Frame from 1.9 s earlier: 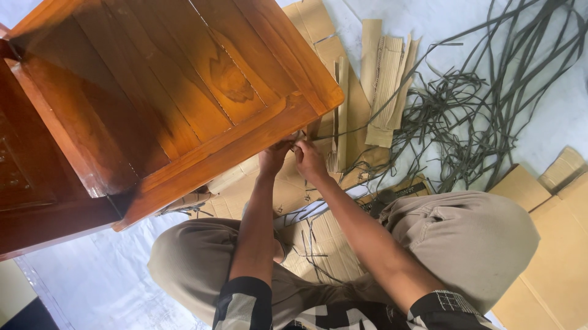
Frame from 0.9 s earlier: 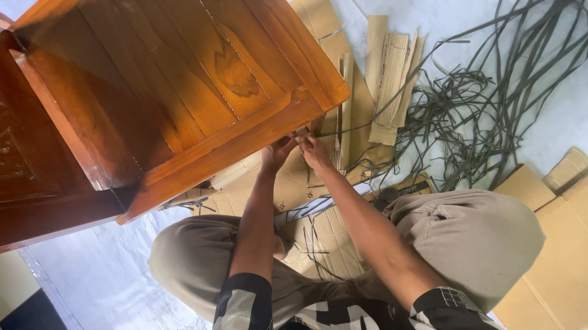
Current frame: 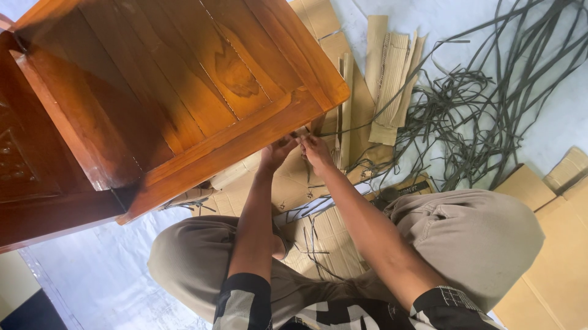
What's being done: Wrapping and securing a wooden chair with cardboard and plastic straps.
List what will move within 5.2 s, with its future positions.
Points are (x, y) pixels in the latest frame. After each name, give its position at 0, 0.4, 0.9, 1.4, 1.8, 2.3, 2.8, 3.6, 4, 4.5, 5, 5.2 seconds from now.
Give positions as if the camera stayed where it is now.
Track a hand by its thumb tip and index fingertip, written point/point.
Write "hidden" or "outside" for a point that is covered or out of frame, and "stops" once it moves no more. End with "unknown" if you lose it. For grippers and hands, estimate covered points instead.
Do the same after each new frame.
left hand: (300, 141)/(293, 143) (290, 137)/(287, 137) (276, 137)/(276, 136) (278, 140)/(275, 136) (276, 140)/(273, 134) (289, 138)/(287, 135) (291, 142)/(289, 139) (293, 141)/(285, 147) (294, 141)/(287, 148) (293, 140)/(287, 144) stops
right hand: (302, 136)/(299, 142) (301, 138)/(300, 140) (305, 147)/(303, 147) (306, 150)/(299, 146) (301, 151)/(296, 147) (291, 145)/(291, 138) stops

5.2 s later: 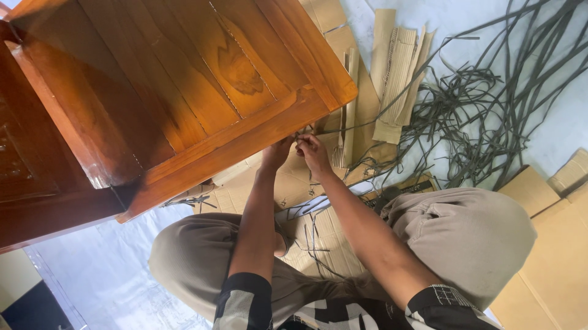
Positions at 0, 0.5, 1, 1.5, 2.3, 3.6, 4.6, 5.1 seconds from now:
short black plastic strap: (297, 138) (296, 138) (300, 140) (299, 141) (306, 140) (314, 135) stops
short black plastic strap: hidden hidden hidden hidden (335, 174) (357, 154) (345, 157) (317, 158)
left hand: (295, 135)/(290, 137) (297, 133)/(292, 138) (289, 130)/(287, 133) (287, 130)/(284, 127) (299, 129)/(290, 119) (346, 171)/(344, 157) (338, 174)/(337, 170) (293, 154)/(291, 144)
right hand: (297, 141)/(297, 138) (296, 140)/(297, 137) (300, 148)/(302, 149) (300, 152)/(302, 156) (343, 170)/(341, 168) (368, 141)/(370, 139) (345, 134)/(346, 136) (313, 156)/(314, 157)

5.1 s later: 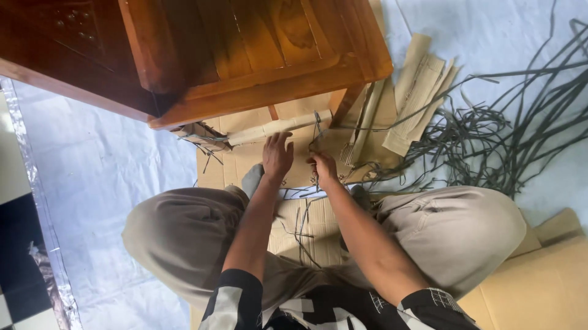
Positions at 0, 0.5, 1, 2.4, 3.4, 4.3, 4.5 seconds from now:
short black plastic strap: (313, 156) (302, 166) (296, 156) (301, 143) (299, 132) stops
left hand: (292, 146)/(292, 135) (293, 136)/(288, 128) (298, 133)/(287, 134) (281, 131)/(289, 126) (286, 133)/(300, 123) stops
right hand: (310, 153)/(310, 154) (298, 157)/(297, 157) (300, 138)/(299, 136) (301, 152)/(302, 154) (304, 113)/(304, 120) (322, 120)/(312, 123) (317, 130)/(311, 132)

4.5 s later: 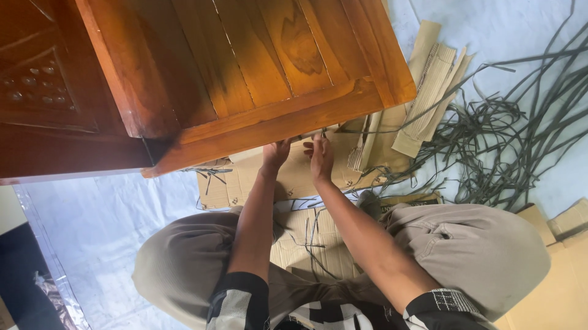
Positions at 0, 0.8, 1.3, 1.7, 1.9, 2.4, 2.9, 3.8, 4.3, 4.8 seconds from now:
left hand: (286, 136)/(297, 128) (279, 137)/(285, 134) (282, 132)/(286, 131) (292, 135)/(289, 137) (293, 136)/(290, 139) (280, 129)/(290, 126) (283, 131)/(292, 127) (296, 132)/(294, 133) (281, 133)/(291, 125) (287, 129)/(297, 124)
right hand: (317, 136)/(311, 138) (299, 138)/(302, 135) (298, 150)/(298, 150) (290, 152)/(292, 152) (291, 146)/(290, 146) (300, 157)/(301, 156) (290, 152)/(291, 153) (298, 136)/(298, 136) (302, 127)/(304, 134) (297, 121)/(300, 126)

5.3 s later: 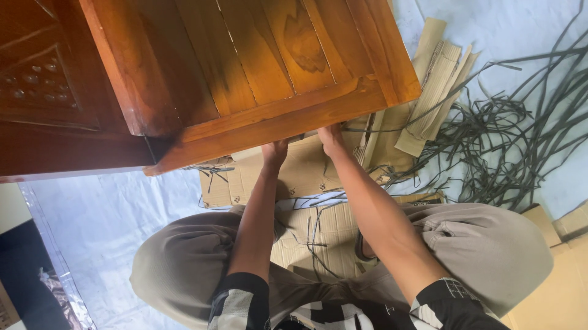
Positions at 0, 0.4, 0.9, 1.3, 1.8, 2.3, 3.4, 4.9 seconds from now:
left hand: (290, 130)/(301, 125) (293, 131)/(302, 126) (299, 133)/(291, 135) (296, 136)/(296, 131) (295, 135)/(298, 132) (296, 137)/(302, 134) (307, 136)/(302, 139) (292, 129)/(296, 127)
right hand: (380, 110)/(381, 114) (315, 118)/(315, 121) (314, 123)/(313, 124) (312, 144)/(311, 135) (302, 139)/(303, 140) (303, 149)/(302, 149) (301, 147)/(300, 146) (302, 140)/(302, 138)

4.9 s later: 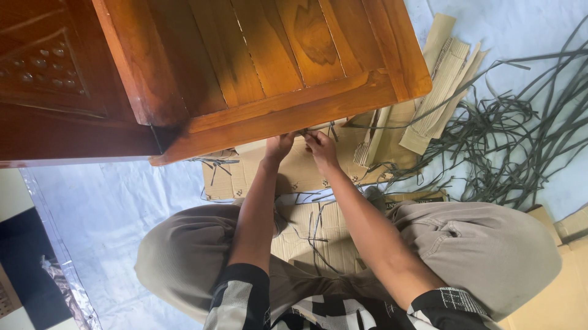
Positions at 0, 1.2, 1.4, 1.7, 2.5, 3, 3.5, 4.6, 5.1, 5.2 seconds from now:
right hand: (305, 136)/(305, 134) (308, 139)/(309, 140) (308, 141)/(308, 142) (306, 144)/(306, 146) (304, 133)/(304, 128) stops

